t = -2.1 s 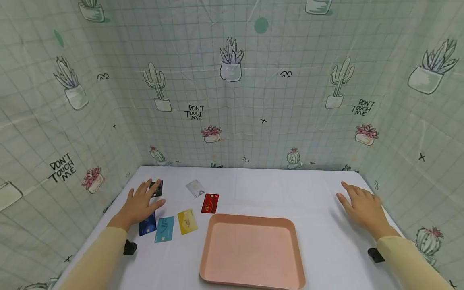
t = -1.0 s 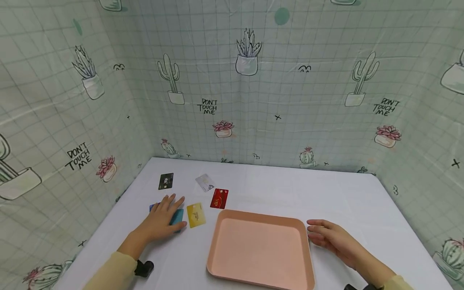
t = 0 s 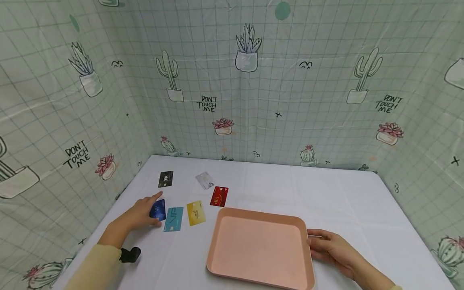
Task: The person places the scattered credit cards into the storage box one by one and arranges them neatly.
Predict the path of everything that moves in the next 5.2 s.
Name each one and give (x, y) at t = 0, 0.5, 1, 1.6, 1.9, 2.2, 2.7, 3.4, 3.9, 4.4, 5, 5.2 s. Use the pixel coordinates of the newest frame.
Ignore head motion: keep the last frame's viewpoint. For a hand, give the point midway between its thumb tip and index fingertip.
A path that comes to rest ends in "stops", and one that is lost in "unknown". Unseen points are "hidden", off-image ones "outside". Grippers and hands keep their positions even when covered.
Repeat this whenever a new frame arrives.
dark blue VIP card: (157, 210) (158, 212) (156, 210) (158, 203) (166, 203) (180, 203) (192, 209) (198, 209) (203, 208) (211, 213) (215, 212) (219, 213)
left hand: (165, 207) (162, 210) (158, 210) (158, 198) (161, 196) (175, 199) (186, 205) (191, 205) (195, 204) (202, 206) (206, 208) (209, 209)

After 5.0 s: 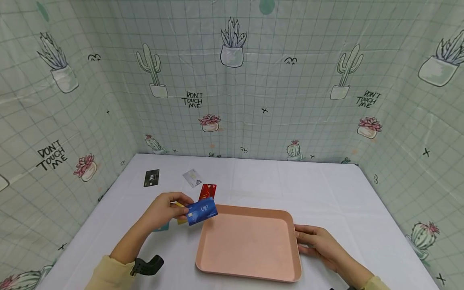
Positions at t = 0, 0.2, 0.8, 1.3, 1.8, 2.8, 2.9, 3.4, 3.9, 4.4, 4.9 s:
dark blue VIP card: (202, 211) (205, 212) (214, 221) (216, 223) (219, 226) (231, 239) (232, 240) (238, 246) (243, 252) (248, 257) (251, 260)
left hand: (194, 206) (197, 207) (206, 213) (207, 214) (210, 217) (225, 227) (226, 228) (232, 234) (236, 240) (240, 244) (245, 247)

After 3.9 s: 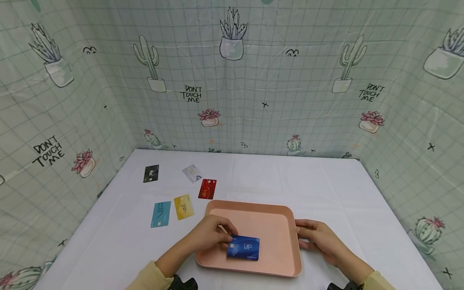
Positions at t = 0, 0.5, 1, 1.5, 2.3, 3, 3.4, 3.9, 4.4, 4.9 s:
dark blue VIP card: (243, 247) (248, 252) (251, 255) (257, 259) (269, 262) (276, 262) stops
left hand: (236, 236) (240, 240) (245, 243) (250, 247) (260, 250) (268, 250) (268, 251) (268, 249) (268, 249) (267, 244)

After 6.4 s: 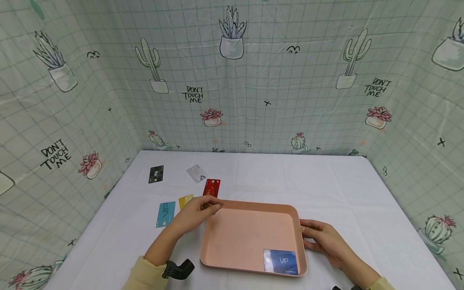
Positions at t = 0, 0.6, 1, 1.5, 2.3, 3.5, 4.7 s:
left hand: (223, 204) (209, 202) (197, 198) (184, 198) (168, 204) (169, 213) (165, 212)

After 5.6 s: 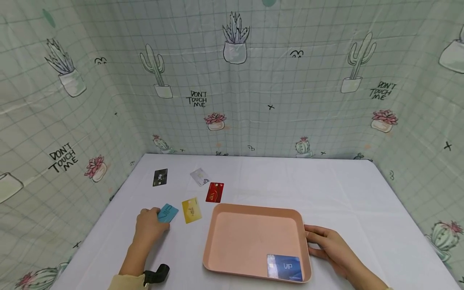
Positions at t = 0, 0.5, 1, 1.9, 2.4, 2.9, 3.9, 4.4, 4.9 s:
teal VIP card: (167, 213) (170, 210) (174, 208) (189, 203) (199, 204) (214, 209) (239, 222) (249, 228) (256, 233)
left hand: (166, 216) (168, 212) (173, 210) (189, 205) (200, 205) (215, 210) (239, 223) (247, 228) (254, 233)

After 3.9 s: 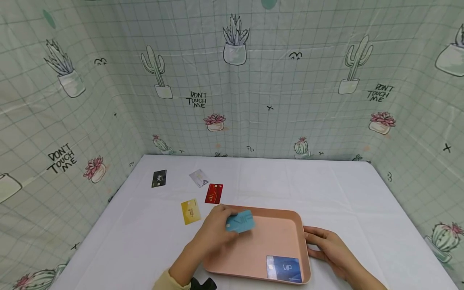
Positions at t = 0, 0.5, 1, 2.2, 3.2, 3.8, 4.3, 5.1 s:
teal VIP card: (240, 222) (249, 228) (256, 233) (276, 243) (284, 246) stops
left hand: (240, 223) (247, 228) (255, 233) (272, 243) (280, 246) (285, 248) stops

